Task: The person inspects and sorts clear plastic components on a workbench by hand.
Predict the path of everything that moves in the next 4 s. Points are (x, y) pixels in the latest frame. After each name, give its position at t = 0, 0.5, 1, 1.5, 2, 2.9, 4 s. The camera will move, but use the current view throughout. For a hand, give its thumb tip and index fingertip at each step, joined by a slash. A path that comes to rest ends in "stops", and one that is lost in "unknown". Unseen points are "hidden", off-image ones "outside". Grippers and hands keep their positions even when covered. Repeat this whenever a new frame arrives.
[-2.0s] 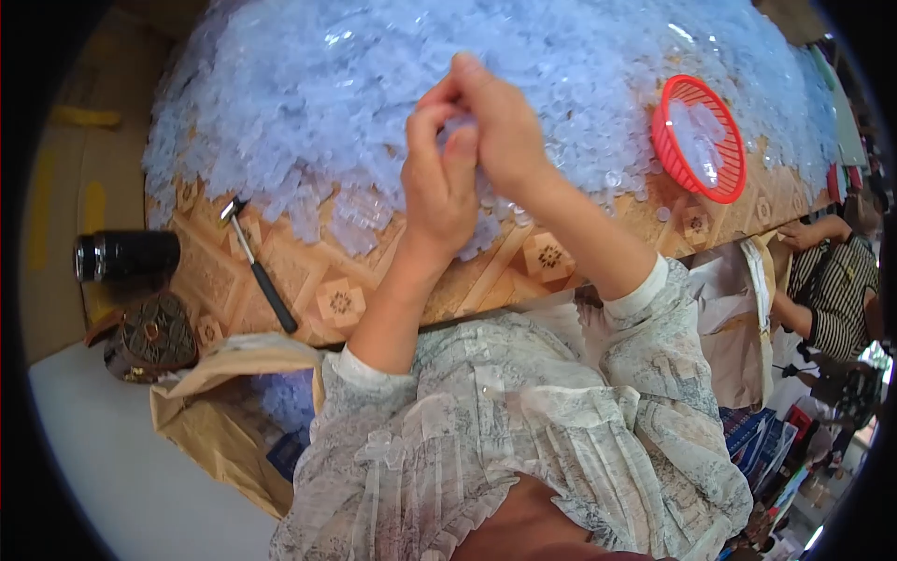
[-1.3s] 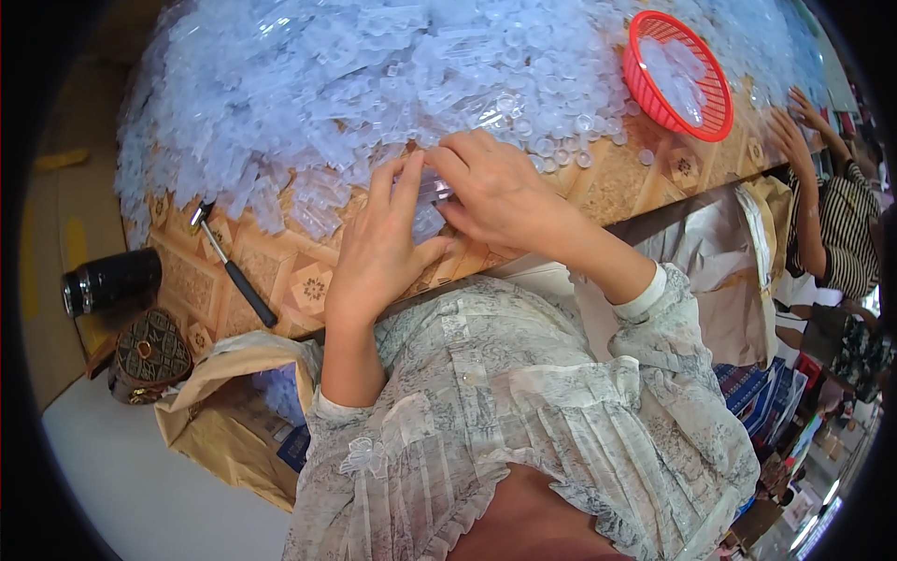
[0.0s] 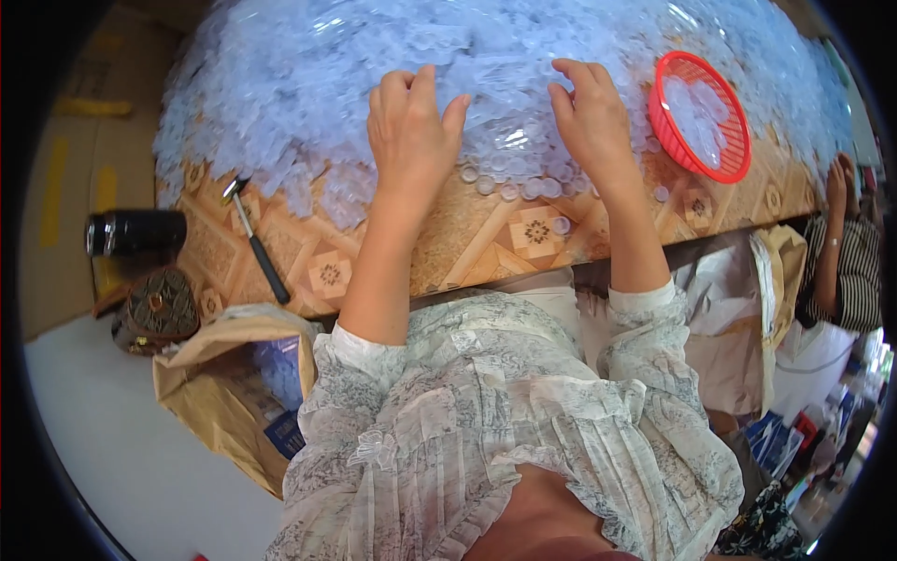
bunch of clear plastic components: hidden (422, 72) (463, 119) (481, 119) (496, 122) (496, 124) (507, 92)
left hand: (457, 99)/(433, 74) (421, 80)/(403, 82) (441, 102)/(461, 91) (440, 95)/(472, 87) (459, 111)/(474, 90) (466, 111)/(478, 93) (391, 51)/(363, 39)
right hand: (553, 87)/(556, 68) (546, 80)/(546, 59) (532, 82)/(546, 61) (545, 84)/(540, 62) (532, 130)/(513, 95) (514, 128)/(512, 97) (504, 118)/(516, 74)

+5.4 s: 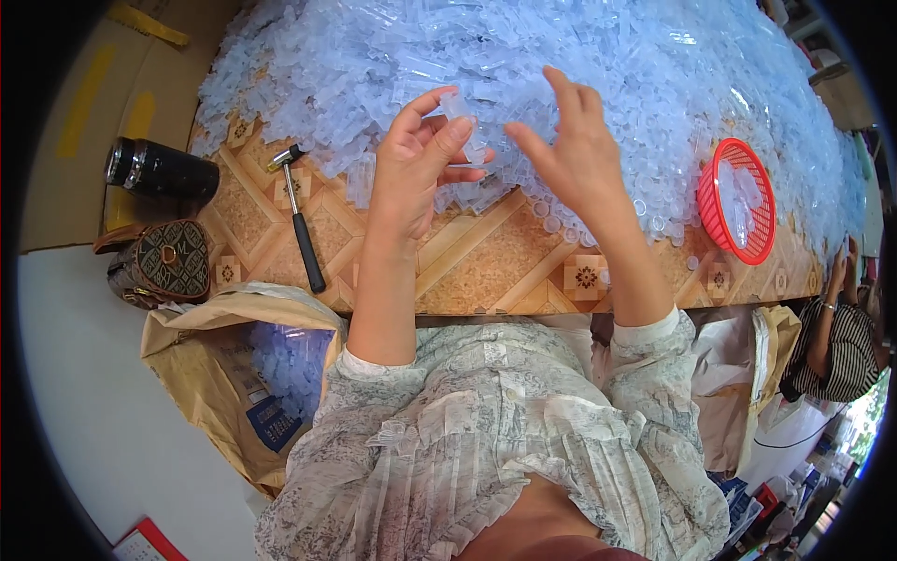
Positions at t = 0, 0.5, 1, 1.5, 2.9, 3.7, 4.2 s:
bunch of clear plastic components: (464, 126) (461, 129) (463, 114) (491, 96) (542, 99) (540, 113) (541, 128)
left hand: (462, 116)/(451, 92) (460, 121)/(450, 98) (456, 105)/(446, 83) (491, 112)/(467, 75) (527, 107)/(519, 63) (526, 119)/(520, 78) (534, 141)/(530, 94)
right hand: (518, 130)/(554, 77) (536, 100)/(552, 58) (515, 35)/(499, 4) (519, 110)/(517, 71) (543, 139)/(566, 89) (542, 154)/(559, 104) (545, 167)/(564, 114)

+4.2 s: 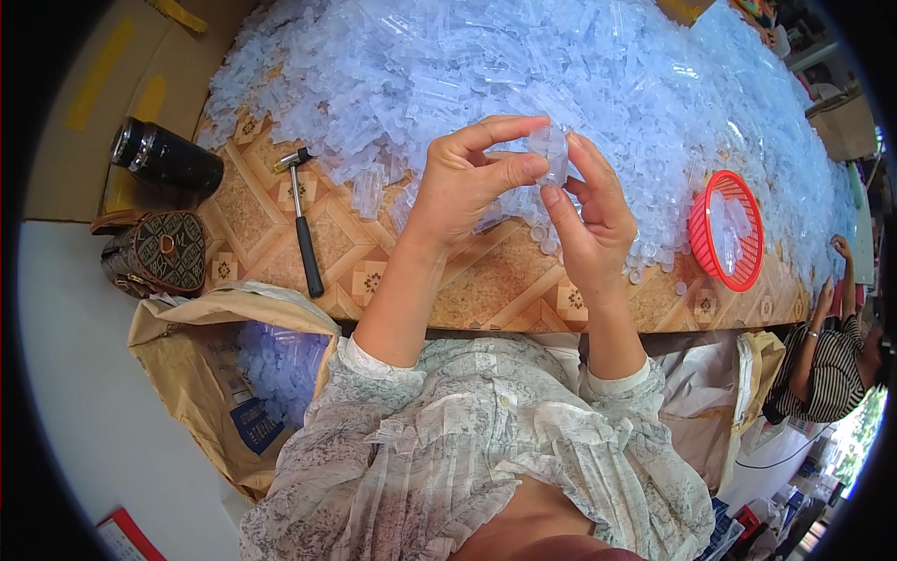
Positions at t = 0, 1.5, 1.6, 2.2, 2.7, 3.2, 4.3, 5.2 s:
bunch of clear plastic components: (548, 154) (551, 163) (544, 171) (526, 171) (524, 177) (540, 192) (558, 210) (556, 221)
left hand: (541, 165)/(541, 121) (543, 149)/(543, 132) (542, 159)/(542, 137) (501, 140)/(518, 126) (494, 125)/(539, 150) (515, 133)/(548, 157) (543, 162)/(549, 177) (554, 185)/(557, 190)
right hand: (549, 191)/(571, 142) (537, 192)/(570, 141) (529, 201)/(560, 151) (529, 205)/(556, 170) (598, 257)/(603, 242) (579, 177)/(585, 151) (602, 140)/(545, 156) (588, 155)/(534, 163)

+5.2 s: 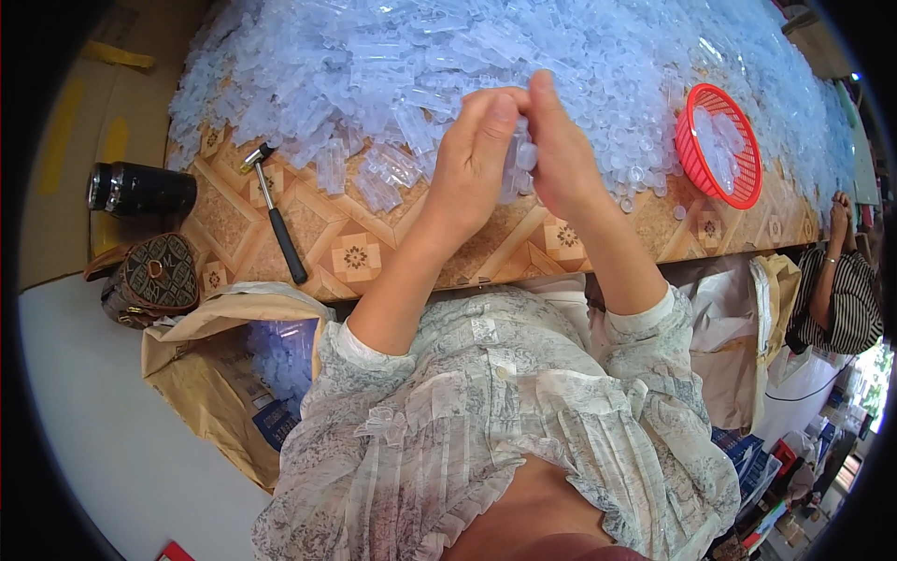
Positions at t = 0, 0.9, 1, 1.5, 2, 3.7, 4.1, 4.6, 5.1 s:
bunch of clear plastic components: (517, 157) (463, 200) stops
bunch of clear plastic components: hidden hidden hidden (575, 93) (505, 78) (495, 90) (493, 92) (493, 90) (502, 95)
left hand: (504, 117)/(514, 125) (451, 106)/(439, 94) (457, 79)/(440, 65) (481, 72)/(448, 39) (481, 59)/(482, 52) (472, 85)/(483, 51) (480, 86)/(485, 54) (479, 83)/(484, 51) (486, 83)/(492, 56)
right hand: (538, 82)/(485, 103) (529, 111)/(521, 86) (532, 108)/(531, 83) (553, 91)/(566, 73) (527, 94)/(523, 61) (502, 129)/(515, 69) (498, 127)/(510, 72) (500, 124)/(513, 68) (499, 121)/(518, 65)

